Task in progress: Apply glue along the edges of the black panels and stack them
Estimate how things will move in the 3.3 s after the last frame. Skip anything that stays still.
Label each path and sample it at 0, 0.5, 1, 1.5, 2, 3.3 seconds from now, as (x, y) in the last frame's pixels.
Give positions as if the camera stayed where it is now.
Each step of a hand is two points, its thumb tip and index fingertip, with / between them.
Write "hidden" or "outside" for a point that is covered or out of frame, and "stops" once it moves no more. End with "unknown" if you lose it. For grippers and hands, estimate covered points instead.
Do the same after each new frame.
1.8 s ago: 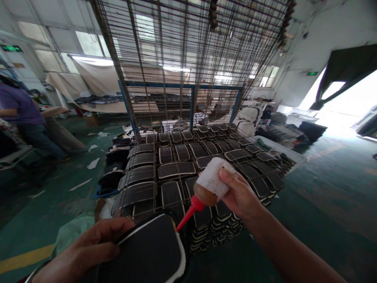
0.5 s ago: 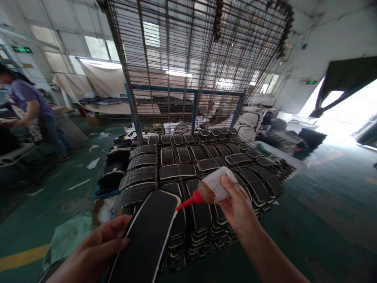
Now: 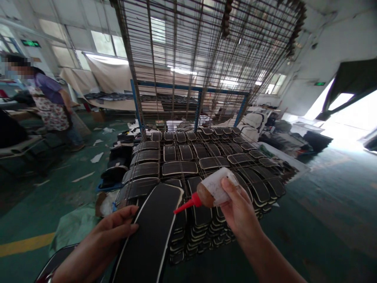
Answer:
glue bottle with red nozzle: (214, 189) (209, 202) (204, 218) (208, 211) (213, 201) (191, 214)
black panel with white edging: (148, 238) (144, 242) (140, 232) (134, 219) hidden (133, 209)
left hand: (145, 226)/(146, 211) (145, 219)/(144, 206) (137, 207)/(135, 198) (123, 205)/(122, 197) unknown
right hand: (224, 179)/(221, 177) (218, 192)/(216, 183) (216, 213)/(211, 189) (221, 206)/(217, 186) (226, 198)/(225, 180) (202, 207)/(201, 193)

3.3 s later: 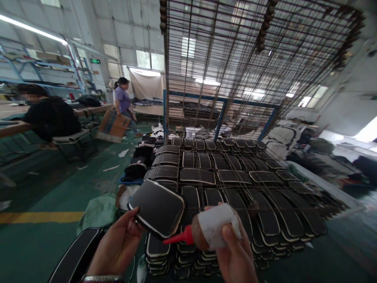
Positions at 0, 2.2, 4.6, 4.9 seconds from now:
glue bottle with red nozzle: (214, 227) (200, 227) (235, 203) (227, 209)
black panel with white edging: (157, 208) (168, 218) (170, 219) (166, 224)
left hand: (141, 210)/(141, 199) (154, 212)/(157, 195) (154, 233)/(165, 210) (157, 228)/(165, 213)
right hand: (228, 223)/(225, 207) (207, 207)/(196, 207) (246, 196)/(241, 193) (239, 202)/(236, 198)

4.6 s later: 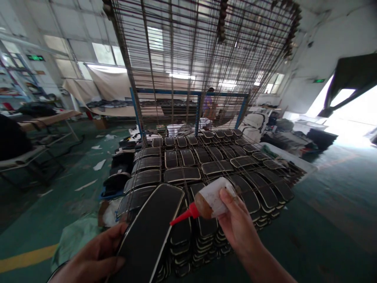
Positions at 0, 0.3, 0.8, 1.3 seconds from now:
glue bottle with red nozzle: (213, 199) (206, 207) (204, 221) (201, 237)
black panel with white edging: (147, 235) (142, 243) (138, 237) (137, 228)
left hand: (127, 259)/(142, 225) (130, 252)/(140, 230) (132, 237)/(140, 212) (133, 229)/(135, 210)
right hand: (222, 190)/(219, 186) (216, 198)/(214, 193) (215, 219)/(214, 193) (212, 239)/(212, 204)

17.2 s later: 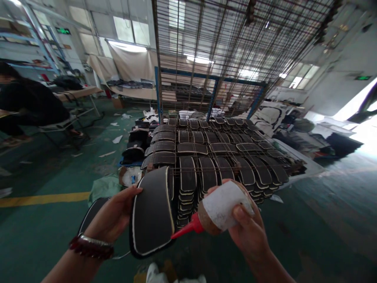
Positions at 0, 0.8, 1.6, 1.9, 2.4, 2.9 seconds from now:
glue bottle with red nozzle: (221, 208) (226, 195) (204, 203) (208, 200) (187, 207) (202, 207)
black panel with white edging: (153, 210) (154, 205) (147, 183) (145, 177) (180, 177) (183, 183)
left hand: (146, 193)/(147, 184) (138, 205)/(137, 198) unknown
right hand: (237, 206)/(230, 183) (239, 194)/(238, 179) (218, 194)/(211, 190) (217, 192)/(210, 189) (202, 197)/(192, 191) (212, 195)/(202, 187)

